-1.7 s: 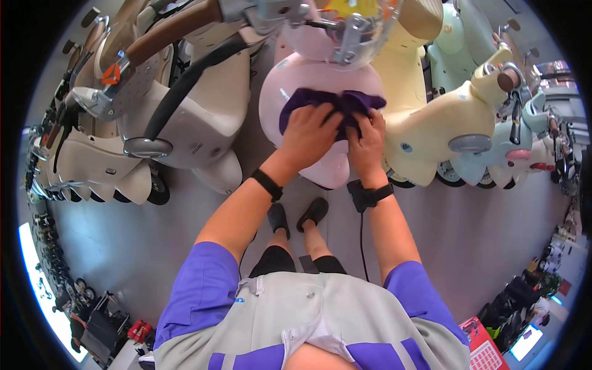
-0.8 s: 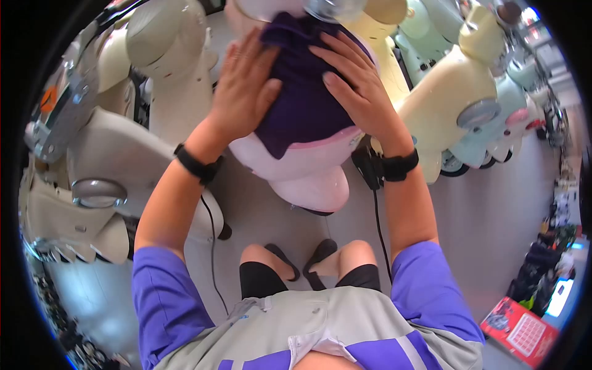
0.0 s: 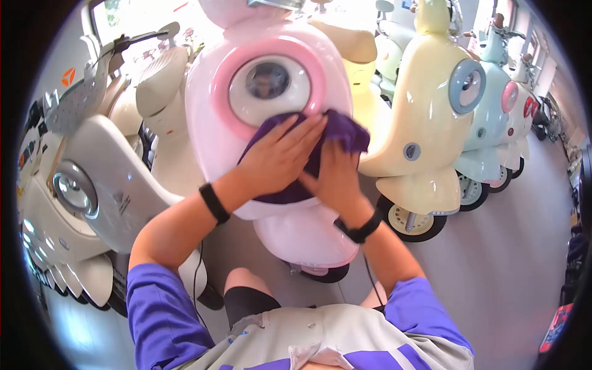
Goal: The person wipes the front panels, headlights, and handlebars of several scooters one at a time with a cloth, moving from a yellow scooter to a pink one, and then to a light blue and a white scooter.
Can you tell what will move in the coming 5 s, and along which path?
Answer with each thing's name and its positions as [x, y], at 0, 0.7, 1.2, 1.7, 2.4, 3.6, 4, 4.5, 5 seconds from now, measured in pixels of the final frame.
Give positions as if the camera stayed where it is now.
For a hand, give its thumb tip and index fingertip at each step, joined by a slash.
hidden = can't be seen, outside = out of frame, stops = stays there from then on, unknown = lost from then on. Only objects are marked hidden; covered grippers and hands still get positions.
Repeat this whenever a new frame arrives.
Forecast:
purple cleaning cloth: [313, 153] [214, 136] [215, 146] [242, 213] [217, 174] [239, 172] [242, 178] [242, 170] [222, 166]
left hand: [303, 160]/[315, 132] [213, 141]/[197, 118] [221, 155]/[208, 130] [258, 215]/[252, 205] [223, 176]/[203, 155] [246, 176]/[234, 152] [249, 177]/[235, 154] [246, 169]/[234, 150] [234, 175]/[217, 152]
right hand: [302, 171]/[326, 134] [226, 177]/[212, 147] [236, 180]/[219, 153] [252, 230]/[239, 223] [244, 194]/[233, 175] [270, 209]/[264, 189] [271, 214]/[265, 191] [273, 206]/[271, 184] [242, 188]/[231, 168]

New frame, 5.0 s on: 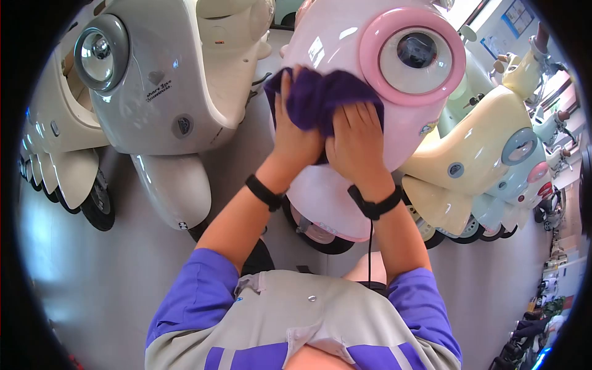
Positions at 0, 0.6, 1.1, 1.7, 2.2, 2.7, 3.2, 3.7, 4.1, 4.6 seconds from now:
purple cleaning cloth: [322, 97] [317, 81] [318, 84] [327, 106] [331, 150] [292, 104] [286, 121] [274, 145] [335, 194] [289, 170]
left hand: [328, 112]/[326, 80] [320, 102]/[315, 70] [316, 120]/[305, 89] [326, 135]/[325, 103] [331, 166]/[329, 137] [299, 126]/[289, 104] [292, 130]/[279, 108] [301, 160]/[300, 150] [342, 211]/[339, 189] [305, 179]/[305, 163]
right hand: [333, 131]/[333, 105] [323, 111]/[331, 88] [318, 112]/[325, 90] [337, 131]/[338, 106] [342, 169]/[351, 151] [300, 128]/[297, 106] [307, 140]/[308, 123] [273, 165]/[271, 154] [346, 213]/[349, 197] [299, 194]/[298, 183]

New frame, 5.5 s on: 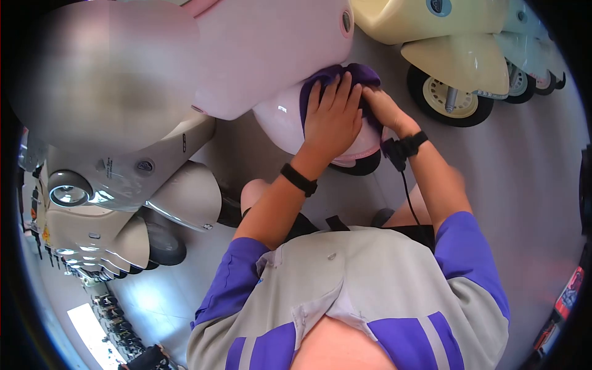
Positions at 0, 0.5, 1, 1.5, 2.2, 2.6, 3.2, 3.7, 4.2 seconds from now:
purple cleaning cloth: [344, 83] [325, 102] [347, 129] [344, 97] outside [339, 43] outside [180, 65] [162, 92]
left hand: [357, 112]/[358, 86] [311, 137]/[314, 115] [335, 157]/[348, 136] [361, 119]/[360, 92] [301, 34]/outside [328, 82]/[335, 47] [264, 60]/[246, 21] [167, 84]/[145, 68] [153, 108]/[137, 89]
right hand: [362, 97]/[353, 89] [317, 130]/[322, 101] [343, 160]/[348, 141] [340, 121]/[340, 117] [343, 17]/outside [340, 40]/[333, 34] [296, 23]/outside [206, 80]/[190, 71] [185, 95]/[163, 87]

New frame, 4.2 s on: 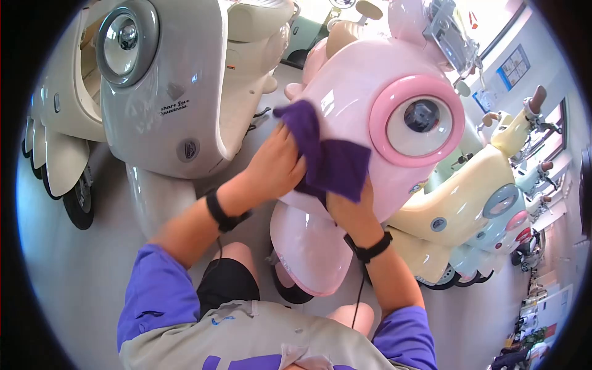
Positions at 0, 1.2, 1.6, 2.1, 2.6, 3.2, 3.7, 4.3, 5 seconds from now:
purple cleaning cloth: [324, 157] [451, 98] [452, 103] [435, 81] [466, 17] hidden outside hidden outside
left hand: [307, 155]/[310, 123] [452, 102]/[447, 88] [433, 102]/[445, 86] [417, 97]/[434, 87] outside unknown
right hand: [328, 177]/[328, 155] [467, 104]/[461, 90] [440, 115]/[454, 100] [438, 96]/[442, 77] [474, 36]/[470, 27] outside outside outside outside

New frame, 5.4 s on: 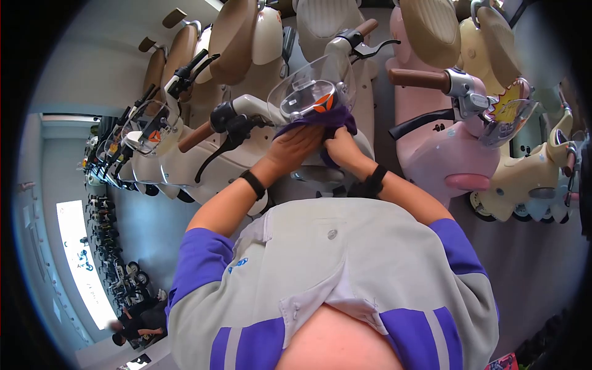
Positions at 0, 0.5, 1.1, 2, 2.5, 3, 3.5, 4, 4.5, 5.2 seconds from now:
purple cleaning cloth: [324, 122] [314, 73] [299, 78] [204, 133] [181, 142] [176, 160] [185, 143] [188, 134] [237, 118] [374, 98]
left hand: [307, 146]/[321, 130] [299, 108]/[306, 90] [306, 101]/[308, 84] [205, 154]/[194, 142] [177, 155]/[166, 143] [175, 169]/[173, 161] [190, 169]/[188, 160] [195, 166]/[195, 161] [244, 153]/[244, 143] [360, 113]/[370, 104]
right hand: [326, 141]/[325, 127] [318, 91]/[323, 70] [323, 79]/[324, 62] [217, 132]/[201, 120] [190, 129]/[176, 120] [178, 154]/[166, 149] [198, 156]/[179, 153] [214, 150]/[200, 150] [263, 141]/[251, 135] [371, 95]/[377, 95]

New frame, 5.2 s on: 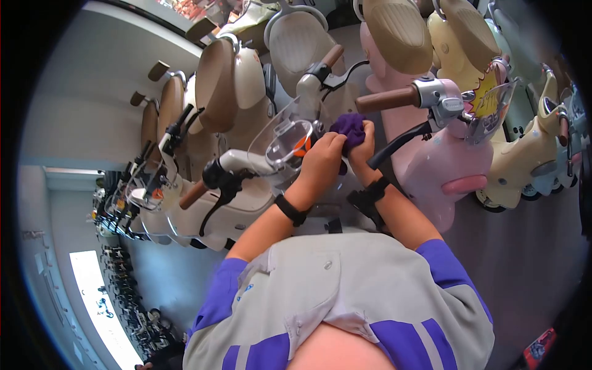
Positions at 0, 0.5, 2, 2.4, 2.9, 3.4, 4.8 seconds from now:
purple cleaning cloth: [349, 129] [336, 112] [320, 190] [340, 179] [310, 194] [292, 195] [299, 204]
left hand: [337, 149]/[344, 138] [340, 156]/[344, 145] [298, 212]/[302, 198] [335, 198]/[339, 181] [294, 228]/[291, 213] [290, 211]/[287, 195] [281, 230]/[286, 220]
right hand: [346, 127]/[353, 124] [340, 133]/[340, 118] [313, 204]/[325, 181] [347, 176]/[352, 161] [296, 220]/[289, 206] [303, 217]/[296, 194] [287, 225]/[282, 219]

